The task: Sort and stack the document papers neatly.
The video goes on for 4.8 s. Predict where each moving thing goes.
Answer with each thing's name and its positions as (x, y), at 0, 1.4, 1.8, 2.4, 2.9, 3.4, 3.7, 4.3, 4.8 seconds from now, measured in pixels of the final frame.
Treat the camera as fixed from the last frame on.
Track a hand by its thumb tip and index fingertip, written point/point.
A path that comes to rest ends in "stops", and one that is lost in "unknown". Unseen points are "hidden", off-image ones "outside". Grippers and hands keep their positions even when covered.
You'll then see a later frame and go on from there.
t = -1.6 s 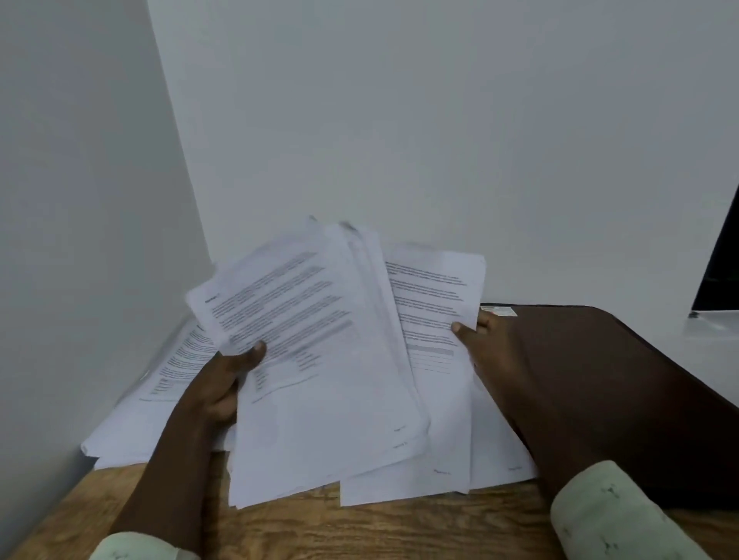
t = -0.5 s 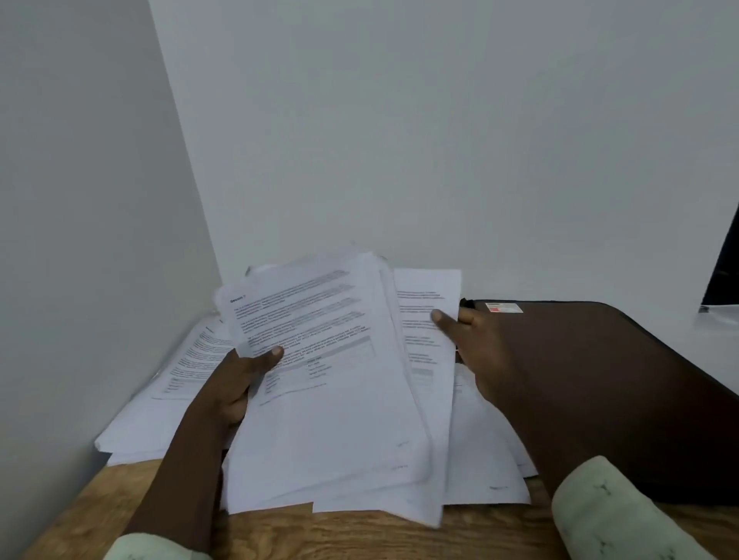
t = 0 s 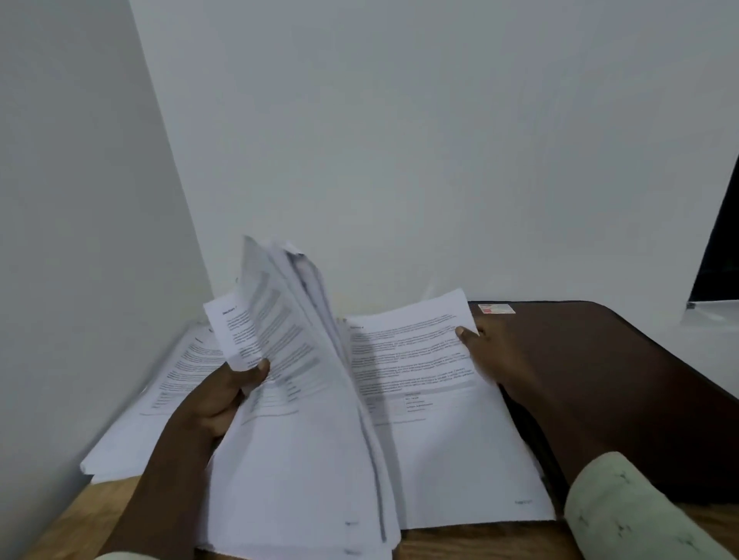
stack of printed papers: (298, 416) (313, 403) (315, 405) (300, 391) (308, 393) (322, 411) (329, 413) (325, 416) (332, 420)
title sheet with torn corner: hidden hidden (406, 365) (419, 335) (498, 332) (616, 381) (607, 390) (592, 389) (592, 389)
thin bunch of printed sheets: (439, 410) (460, 451) (460, 451) (460, 451) (460, 451) (460, 451) (460, 451) (457, 428) (459, 432)
left hand: (271, 366)/(297, 349) (284, 357)/(290, 333) (280, 364)/(288, 339) (259, 357)/(267, 329) (277, 357)/(283, 334) (302, 361)/(306, 347) (294, 371)/(300, 352) (280, 384)/(289, 365) (289, 376)/(273, 330)
right hand: (455, 328)/(451, 334) (402, 309)/(397, 337) (408, 315)/(421, 337) (461, 290)/(456, 300) (541, 282)/(535, 289) (628, 337)/(638, 344) (613, 338)/(649, 318) (424, 360)/(451, 345) (426, 368)/(433, 359)

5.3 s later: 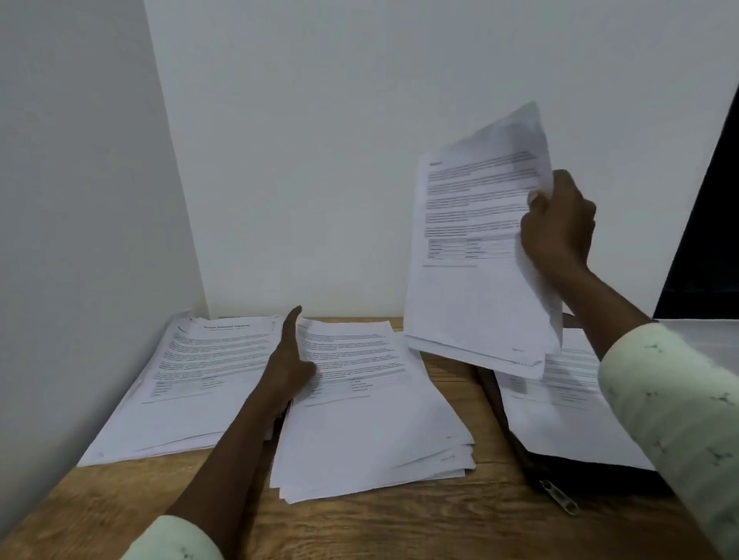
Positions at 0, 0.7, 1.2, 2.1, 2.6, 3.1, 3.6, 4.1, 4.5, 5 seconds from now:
stack of printed papers: (364, 406) (279, 455) (310, 402) (291, 391) (281, 405) (287, 407) (384, 512) stops
title sheet with torn corner: (566, 404) (566, 404) (566, 404) (566, 404) (566, 404) (566, 404) (566, 404) (566, 404) (599, 391) (387, 398)
thin bunch of printed sheets: (483, 248) (378, 379) (428, 338) (416, 374) (386, 379) (408, 377) (385, 375) (380, 382) (388, 403) (375, 478)
left hand: (313, 368)/(303, 310) (321, 324)/(331, 319) (308, 327)/(317, 324) (294, 328)/(261, 298) (307, 328)/(305, 328) (291, 320)/(295, 327) (330, 318)/(301, 294) (326, 316)/(323, 303) (323, 338)/(331, 333) (336, 313)/(353, 323)
right hand: (545, 198)/(541, 196) (420, 327)/(429, 316) (485, 284)/(480, 292) (453, 310)/(456, 304) (429, 317)/(425, 310) (450, 308)/(450, 309) (447, 305)/(441, 312) (434, 303)/(425, 301) (491, 355)/(502, 354) (335, 350)/(330, 359)

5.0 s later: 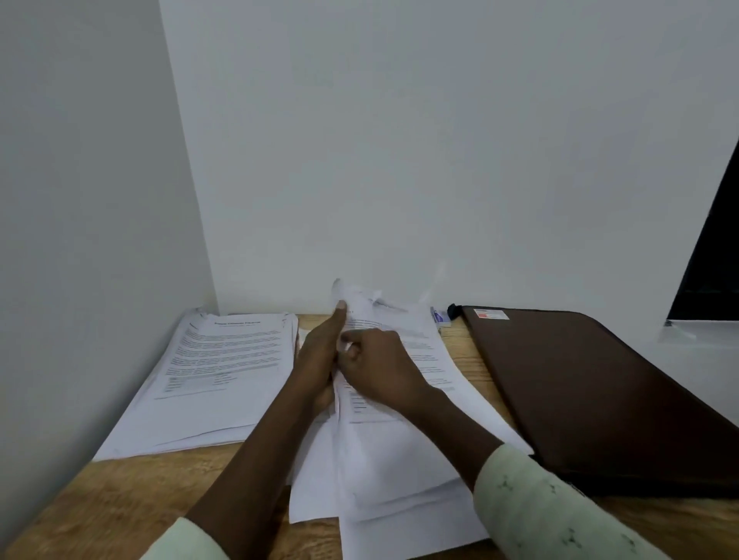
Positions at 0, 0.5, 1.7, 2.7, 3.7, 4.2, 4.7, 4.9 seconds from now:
stack of printed papers: (387, 525) (387, 525) (393, 429) (360, 380) (314, 395) (332, 389) (349, 407) (348, 408)
title sheet with torn corner: (410, 398) (423, 359) (570, 370) stops
thin bunch of printed sheets: (393, 479) (447, 464) hidden hidden hidden hidden hidden hidden
printed sheets with creased corner: hidden hidden hidden hidden (416, 350) (444, 342) (455, 266) (462, 265)
left hand: (348, 311)/(366, 321) (327, 306)/(334, 300) (341, 361)/(313, 334) (296, 347)/(303, 334) (271, 330)/(283, 326) (286, 338)/(287, 325) (289, 334)/(292, 345) (284, 335)/(290, 341)
right hand: (347, 348)/(343, 358) (450, 301)/(452, 312) (391, 383)/(418, 357) (419, 317)/(416, 307) (445, 296)/(449, 291) (469, 300)/(445, 287) (509, 247)/(490, 230) (522, 250)/(504, 231)

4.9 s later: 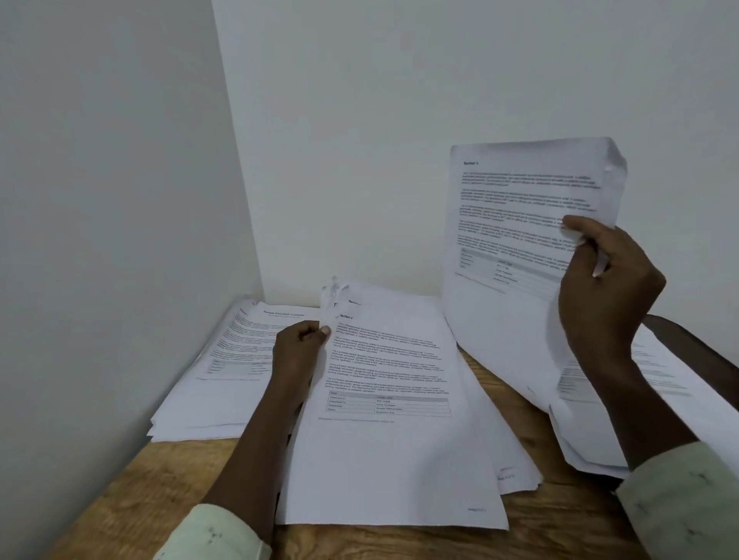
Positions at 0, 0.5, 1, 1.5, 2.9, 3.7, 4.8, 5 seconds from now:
stack of printed papers: (390, 410) (393, 409) (371, 431) (320, 443) (375, 428) (340, 414) (378, 467) (379, 468)
printed sheets with creased corner: (520, 260) (532, 219) (469, 308) (424, 386) (466, 312) (464, 300) (460, 323) (461, 318)
left hand: (326, 329)/(331, 335) (324, 334)/(318, 337) (311, 316)/(312, 335) (329, 295)/(340, 294) (335, 337)/(319, 335) (315, 323)/(318, 325) (301, 301)/(297, 298) (298, 299)/(293, 297)
right hand: (594, 243)/(572, 221) (624, 219)/(602, 188) (555, 268)/(534, 251) (469, 315)/(488, 277) (501, 310)/(510, 295) (508, 306)/(500, 290) (500, 319)/(497, 308) (501, 316)/(495, 305)

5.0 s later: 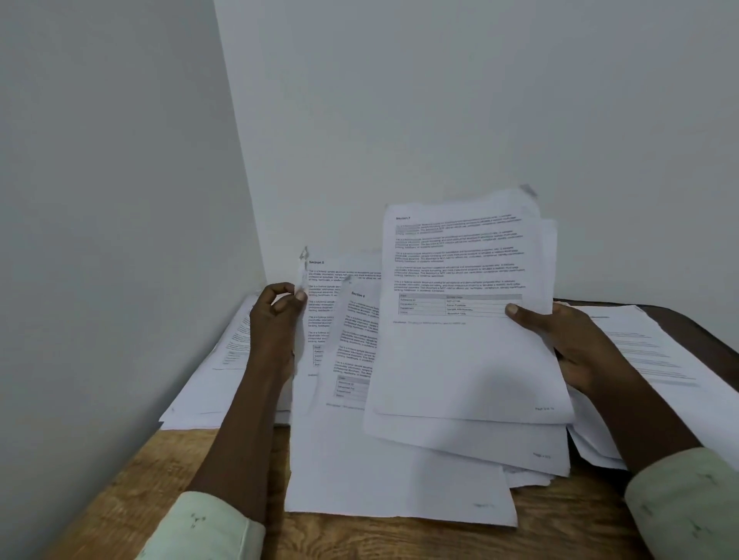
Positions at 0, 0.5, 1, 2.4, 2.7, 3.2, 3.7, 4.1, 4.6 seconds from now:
stack of printed papers: (387, 462) (402, 472) stops
title sheet with torn corner: (658, 375) (658, 375) (658, 375) (709, 400) (557, 363) (488, 346) (618, 231) (610, 266) (648, 387)
printed sheets with creased corner: (468, 312) (501, 223) (446, 254) (429, 339) (440, 373) hidden hidden hidden hidden
left hand: (303, 294)/(298, 291) (228, 130)/(217, 122) (334, 179)/(342, 179) (385, 331)/(391, 316) (436, 321)/(446, 315) (418, 318)/(424, 304) (545, 230)/(530, 211) (537, 267)/(530, 252) (341, 350)/(322, 333)
right hand: (509, 310)/(503, 298) (528, 260)/(518, 240) (501, 252)/(511, 232) (576, 350)/(583, 351) (468, 332)/(472, 333) (478, 294)/(511, 256) (676, 221)/(675, 205) (689, 232)/(672, 236) (706, 380)/(732, 362)

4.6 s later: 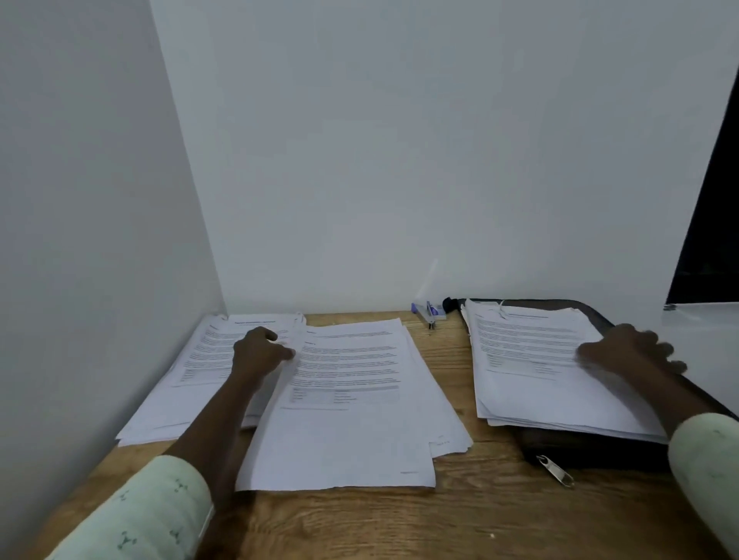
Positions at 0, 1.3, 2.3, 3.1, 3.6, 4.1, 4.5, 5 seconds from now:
stack of printed papers: (352, 404) (355, 438) (342, 451) (324, 396) (313, 394) (356, 468) (356, 468) (324, 408)
title sheet with torn corner: (548, 364) (512, 345) stops
bunch of printed section pages: hidden (422, 330) (399, 324) (434, 339) (421, 347) (395, 349) (465, 286) (431, 331)
left hand: (295, 356)/(277, 343) (326, 357)/(307, 340) (289, 291)/(312, 303) (313, 348)/(295, 359) (295, 332)/(289, 338) (307, 311)/(308, 304) (291, 338)/(295, 337) (313, 348)/(304, 336)
right hand: (591, 353)/(610, 338) (455, 309)/(459, 305) (435, 288)/(436, 275) (461, 312)/(461, 297) (445, 318)/(444, 302) (422, 313)/(419, 296) (477, 283)/(473, 266) (463, 311)/(464, 298)

